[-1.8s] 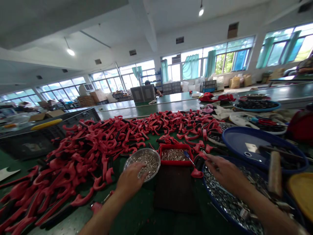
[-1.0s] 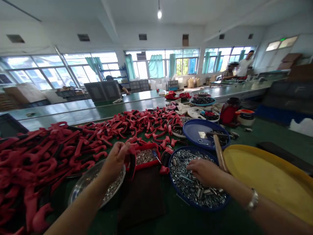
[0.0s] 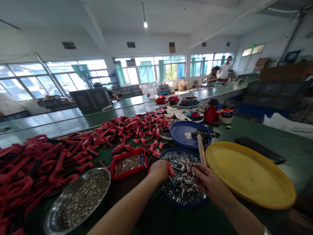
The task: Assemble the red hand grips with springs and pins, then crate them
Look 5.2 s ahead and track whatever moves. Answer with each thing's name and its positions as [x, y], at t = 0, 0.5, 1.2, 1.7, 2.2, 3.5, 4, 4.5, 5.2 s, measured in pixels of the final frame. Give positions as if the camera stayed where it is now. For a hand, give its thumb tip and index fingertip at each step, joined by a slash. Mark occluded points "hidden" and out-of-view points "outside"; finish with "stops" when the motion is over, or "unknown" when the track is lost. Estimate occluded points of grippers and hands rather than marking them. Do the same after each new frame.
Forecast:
red and black grip handle with spring socket: [171, 171] [156, 183] [149, 196] [147, 200] [147, 207] [177, 121] [175, 172] [167, 164] [148, 201]
steel coil spring: [193, 170] [186, 181] [165, 191] [168, 194] [166, 198] hidden [219, 212] [215, 211] [164, 191]
left hand: [168, 172]/[170, 171] [170, 178]/[169, 176] [167, 200]/[165, 190] [164, 202]/[161, 195] [165, 206]/[161, 199] [190, 125]/[187, 127] [170, 175]/[174, 172] [175, 166]/[170, 165] [163, 197]/[160, 193]
right hand: [191, 169]/[190, 167] [182, 181]/[179, 168] [164, 182]/[168, 190] [167, 184]/[169, 193] [166, 186]/[169, 196] unknown

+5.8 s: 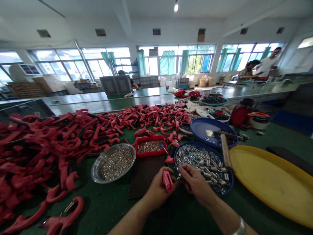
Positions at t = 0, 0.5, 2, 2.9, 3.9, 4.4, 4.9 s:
red and black grip handle with spring socket: [168, 182] [165, 184] [162, 199] [158, 199] [160, 176] [163, 178] [161, 184]
steel coil spring: [179, 176] [179, 181] [165, 175] [164, 179] [161, 169] [163, 171] [162, 173]
wooden-handled hammer: [225, 148] [225, 148] [225, 148] [225, 148] [225, 148] [212, 141] [202, 136]
left hand: [180, 185]/[174, 174] [180, 188]/[172, 181] [165, 176]/[167, 186] [162, 178]/[162, 188] [163, 171]/[165, 175] [166, 169]/[163, 173] unknown
right hand: [179, 167]/[180, 172] [179, 174]/[180, 176] [198, 156]/[201, 156] [185, 156]/[182, 156] [207, 138]/[208, 137] unknown

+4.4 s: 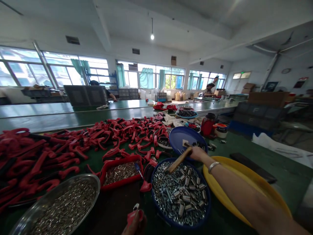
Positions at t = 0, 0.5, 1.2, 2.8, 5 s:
red and black grip handle with spring socket: [135, 219] [131, 230] outside outside [122, 217]
steel coil spring: [136, 207] [134, 211] [130, 217] [119, 214] [134, 213]
wooden-handled hammer: [185, 158] [179, 151] [175, 154] [175, 154] [180, 156]

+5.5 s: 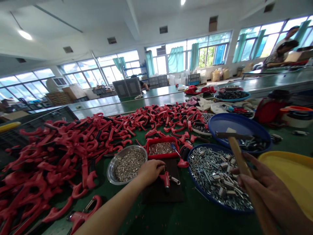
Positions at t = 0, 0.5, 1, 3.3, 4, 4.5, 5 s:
red and black grip handle with spring socket: [165, 179] [166, 179] [166, 178] [169, 178] [168, 188] [167, 195] [174, 214]
red and black grip handle with curved hook: hidden hidden hidden hidden [102, 139] [131, 168] [161, 208]
steel coil spring: [175, 180] [175, 180] [175, 179] [172, 167] [171, 172] [170, 176] [182, 190]
wooden-handled hammer: [240, 161] [242, 169] [241, 174] [223, 133] stops
left hand: [164, 167]/[166, 165] [162, 167]/[164, 164] [167, 170]/[166, 170] [165, 187]/[162, 178] [111, 138]/[109, 138] [115, 147]/[121, 154] [157, 178]/[166, 182]
right hand: [240, 172]/[242, 155] [247, 192]/[246, 167] [250, 203]/[248, 177] [174, 183]/[171, 171] unknown

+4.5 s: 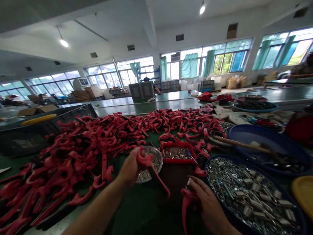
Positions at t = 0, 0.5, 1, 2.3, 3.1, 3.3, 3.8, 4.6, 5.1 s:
red and black grip handle with spring socket: [186, 202] [196, 222] [199, 234] outside [182, 205] [184, 205] [184, 195] [176, 194] [176, 194]
red and black grip handle with curved hook: [152, 168] [180, 212] [181, 210] [184, 234] [180, 185] [180, 183] [181, 176] [175, 180] [175, 180]
steel coil spring: [189, 183] [202, 196] [202, 207] [198, 229] [191, 200] [189, 195] [187, 183] [185, 186] [185, 186]
left hand: [138, 147]/[142, 154] [179, 183]/[185, 189] [185, 193]/[188, 204] [191, 213]/[191, 229] [198, 210]/[182, 180] [197, 224]/[178, 176] [193, 212]/[183, 173] [175, 155]/[174, 154] [178, 166]/[176, 167]
right hand: [191, 179]/[189, 177] [198, 199]/[201, 196] [198, 209]/[200, 208] outside [184, 189]/[178, 190] [184, 186]/[178, 186] [187, 154]/[186, 155] [181, 150]/[180, 151] [190, 176]/[188, 179]

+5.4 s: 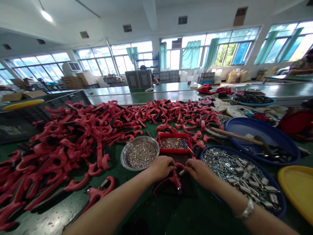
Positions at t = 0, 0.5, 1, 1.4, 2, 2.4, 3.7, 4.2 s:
left hand: [175, 168]/[175, 167] [176, 168]/[177, 163] [185, 189]/[177, 169] [183, 197]/[177, 168] [183, 202]/[176, 165] [181, 201]/[175, 166] [184, 203]/[175, 165] [184, 205]/[174, 163]
right hand: [185, 166]/[186, 171] [189, 167]/[185, 168] [184, 165]/[183, 165] [186, 168]/[181, 166] [199, 182]/[186, 170] [229, 143]/[224, 143] unknown

